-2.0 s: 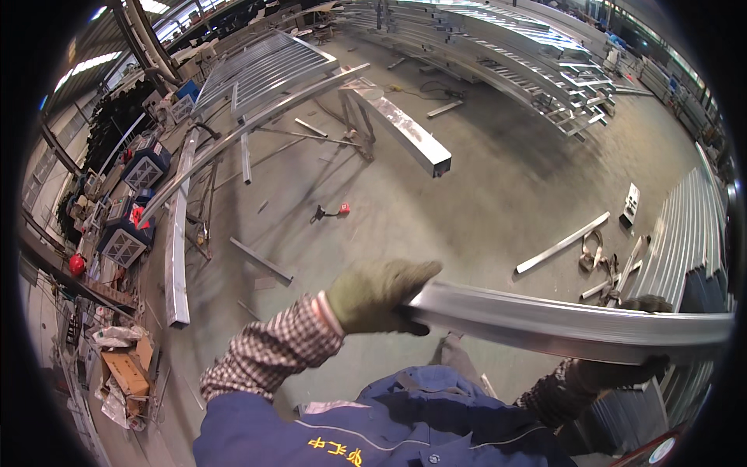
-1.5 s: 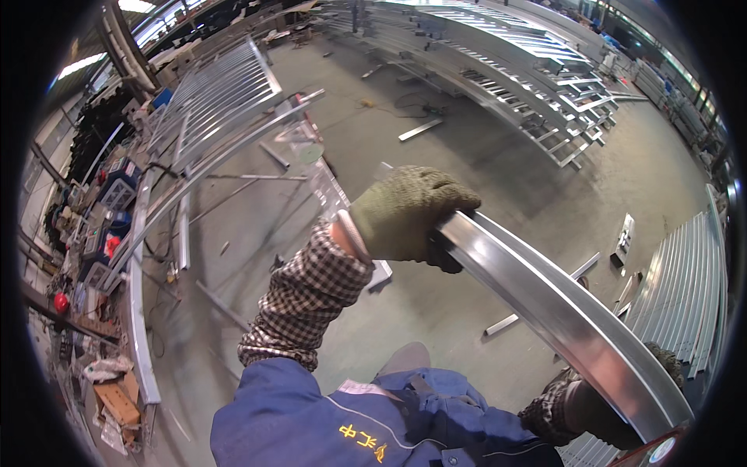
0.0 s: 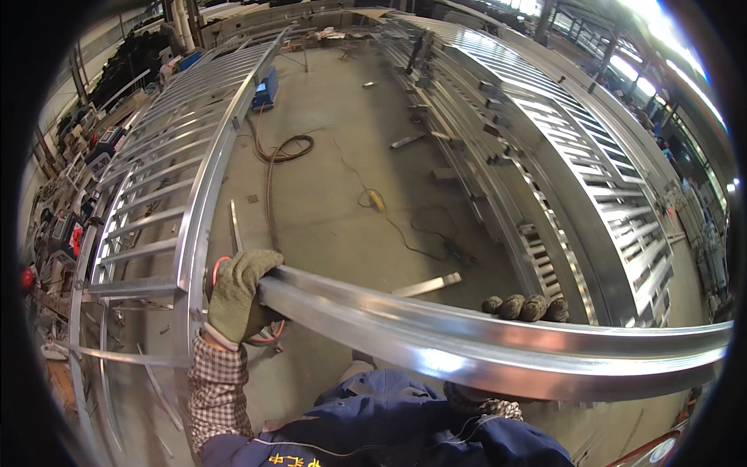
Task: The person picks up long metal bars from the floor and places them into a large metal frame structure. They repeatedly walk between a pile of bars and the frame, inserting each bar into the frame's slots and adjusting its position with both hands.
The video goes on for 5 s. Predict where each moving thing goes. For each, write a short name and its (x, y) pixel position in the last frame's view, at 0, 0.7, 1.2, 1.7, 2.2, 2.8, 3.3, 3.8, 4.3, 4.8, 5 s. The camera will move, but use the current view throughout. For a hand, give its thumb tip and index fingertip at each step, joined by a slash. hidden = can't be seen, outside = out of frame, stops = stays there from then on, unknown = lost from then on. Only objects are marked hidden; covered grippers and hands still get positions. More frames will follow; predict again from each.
bundle of long metal bars: (537, 356) (425, 82) (382, 38) (370, 26) (353, 22) (323, 18) (295, 22) (271, 28) (259, 37) stops
left hand: (286, 310)/(279, 260) (312, 111)/(310, 85) (312, 67)/(311, 50) (318, 46)/(319, 34) (307, 41)/(305, 31) (293, 35)/(286, 31) (284, 37)/(275, 36) (285, 38)/(276, 39) (300, 38)/(296, 42) (296, 34)/(294, 39) (300, 40)/(299, 43)
right hand: (585, 348)/(595, 308) (439, 71)/(436, 56) (388, 33)/(390, 24) (383, 33)/(382, 27) (361, 20)/(356, 16) (328, 14)/(324, 15) (298, 18)/(291, 21) (272, 29)/(268, 33) (263, 44)/(264, 46) (263, 49)/(263, 54) (263, 47)/(263, 52)

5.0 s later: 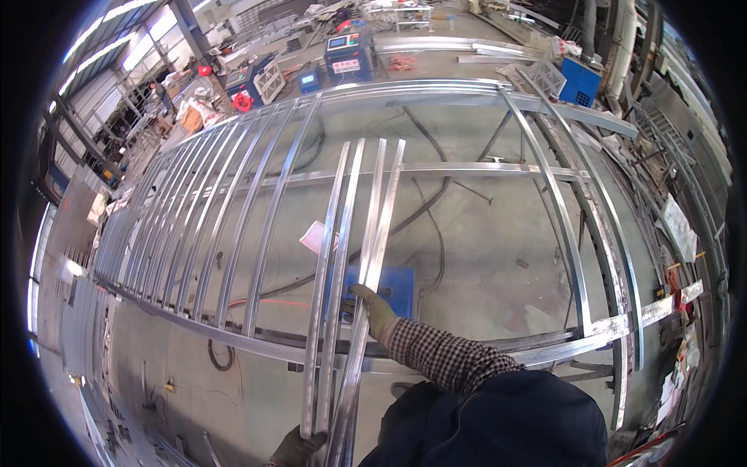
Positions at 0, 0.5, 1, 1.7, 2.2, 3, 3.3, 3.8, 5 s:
bundle of long metal bars: (329, 274) (329, 257) stops
long metal bar: (372, 278) (403, 268) (446, 199) (498, 200) (513, 204) (517, 204) (515, 205) (516, 208) (518, 211)
long metal bar: (363, 274) (392, 266) (438, 196) (461, 190) (472, 197) (481, 198) (483, 199) (483, 205) (482, 210)
left hand: (322, 433)/(320, 425) (405, 450)/(377, 426) (439, 364)/(405, 335) (463, 277)/(457, 281) (482, 299)/(475, 301) (499, 297)/(495, 301) (501, 296)/(497, 299) (502, 300)/(494, 299) (503, 302)/(493, 300)
right hand: (353, 286)/(345, 289) (386, 288)/(378, 294) (437, 200)/(424, 206) (495, 206)/(493, 197) (512, 221)/(509, 208) (518, 224)/(513, 213) (518, 224)/(512, 214) (522, 224)/(510, 223) (524, 227)/(514, 228)

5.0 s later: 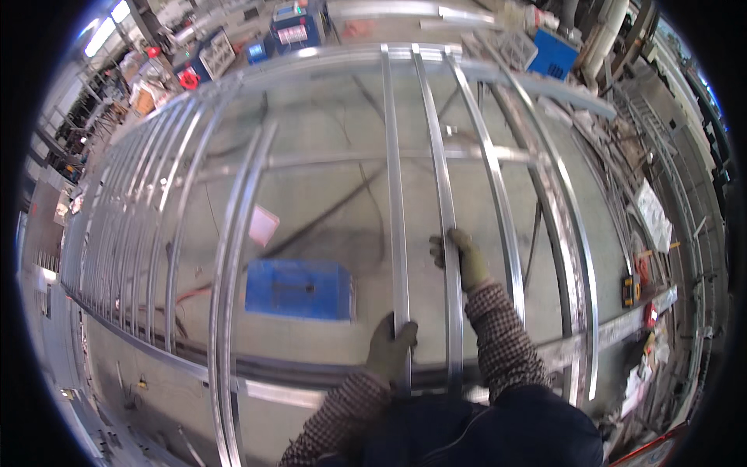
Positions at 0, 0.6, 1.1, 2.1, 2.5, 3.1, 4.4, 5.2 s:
long metal bar: (446, 208) (449, 293) (444, 303) (427, 309) (423, 305) (444, 305) (397, 254) (397, 254)
long metal bar: (397, 208) (399, 280) (400, 290) (405, 299) (403, 299) (401, 299) (405, 293) (398, 289)
left hand: (416, 324)/(410, 315) (417, 362)/(408, 345) (417, 361)/(411, 347) (415, 361)/(406, 345) (416, 360)/(402, 344) (417, 358)/(410, 345) (397, 357)/(386, 338) (398, 415)/(396, 393)
right hand: (452, 230)/(442, 228) (450, 337)/(459, 308) (460, 336)/(465, 311) (470, 322)/(465, 318) (459, 342)/(480, 310) (458, 340)/(474, 306) (470, 330)/(493, 297) (412, 368)/(418, 346)

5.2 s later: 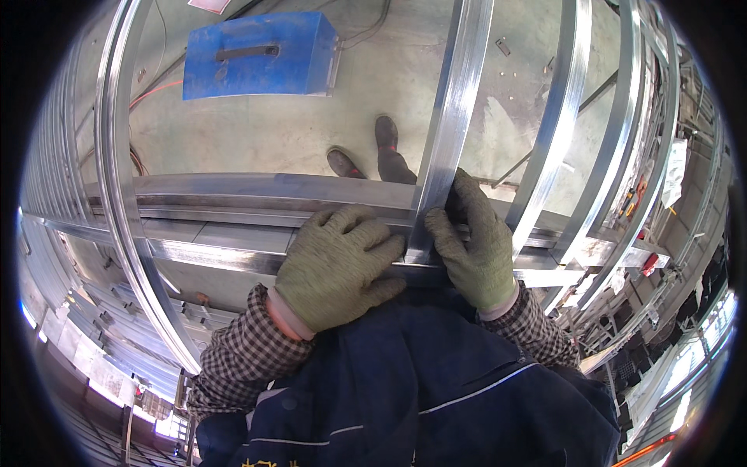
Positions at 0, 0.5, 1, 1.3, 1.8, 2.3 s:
bundle of long metal bars: (116, 76) (116, 76) (116, 76) (116, 76) (142, 105) (150, 95)
long metal bar: (465, 58) (476, 52) outside hidden hidden hidden
left hand: (395, 286)/(398, 247) (394, 283)/(395, 248) (398, 279)/(401, 239) (215, 277)/(167, 243) (173, 293)/(185, 272) (207, 314)/(177, 280)
right hand: (434, 211)/(449, 170) (429, 210)/(443, 169) (436, 208)/(451, 163) (431, 191)/(473, 136) (135, 161)/(158, 119) (149, 139)/(154, 131)

